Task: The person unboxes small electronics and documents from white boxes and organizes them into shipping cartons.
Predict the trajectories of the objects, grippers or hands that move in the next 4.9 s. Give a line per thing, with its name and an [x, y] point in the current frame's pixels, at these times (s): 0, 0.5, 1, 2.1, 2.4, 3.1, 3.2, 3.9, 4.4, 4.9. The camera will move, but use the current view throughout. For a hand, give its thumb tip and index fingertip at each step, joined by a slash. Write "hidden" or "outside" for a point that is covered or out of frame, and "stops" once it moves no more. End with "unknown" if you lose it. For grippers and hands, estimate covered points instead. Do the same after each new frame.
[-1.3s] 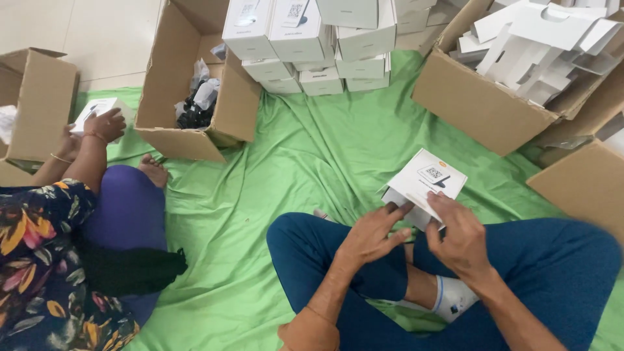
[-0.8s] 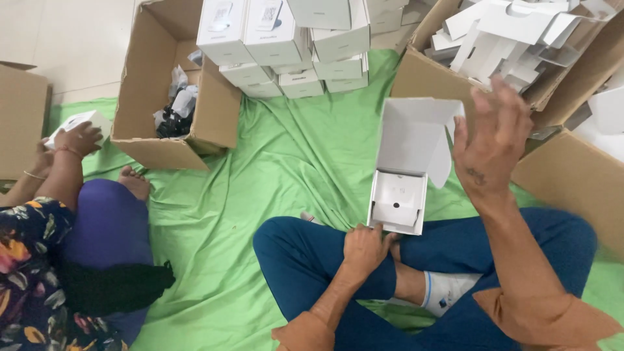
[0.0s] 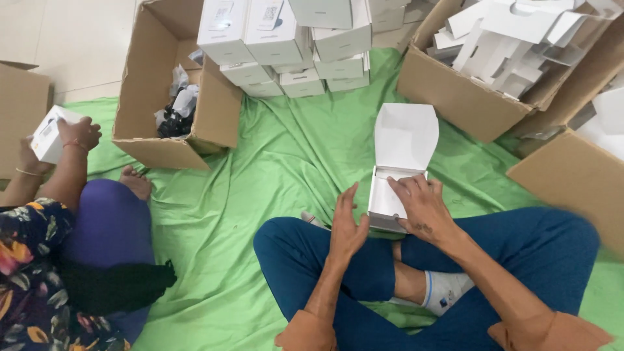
white product box with hinged lid: [398, 193] [398, 193] [398, 193] [397, 185] [414, 172] [405, 183] stops
flat white cardboard insert with hole: [389, 198] [461, 200] outside outside stops
small folded white cardboard insert: hidden hidden [483, 192] [393, 180] [478, 116] [525, 61] stops
white instruction booklets: hidden hidden hidden hidden [425, 181] [425, 181] [425, 181] [408, 197] [404, 204] outside
left hand: [364, 215]/[356, 182] [432, 192]/[435, 174] outside [396, 202]/[399, 187] [445, 144]/[440, 121] outside [455, 54]/[459, 33] [404, 197]/[406, 177] [400, 200]/[397, 182] outside
right hand: [399, 222]/[391, 178] [488, 246]/[513, 190] outside [404, 197]/[403, 173] [481, 134]/[533, 83] outside [593, 23]/[587, 32] [405, 184]/[406, 178] [471, 202]/[470, 192] outside/[623, 238]

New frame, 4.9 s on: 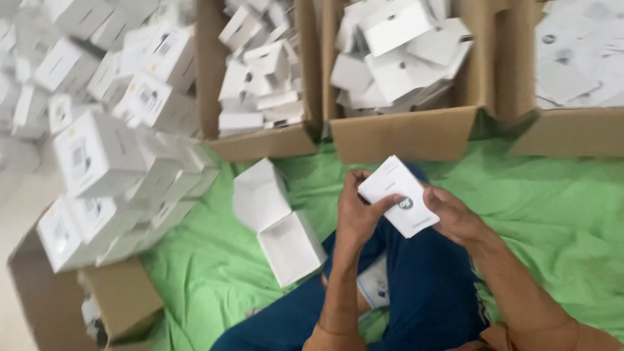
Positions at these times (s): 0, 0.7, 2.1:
left hand: [400, 197]/[375, 177] [277, 225]/[276, 216] [256, 264]/[256, 251]
right hand: [419, 189]/[399, 183] [367, 156]/[359, 150] [313, 249]/[283, 229]

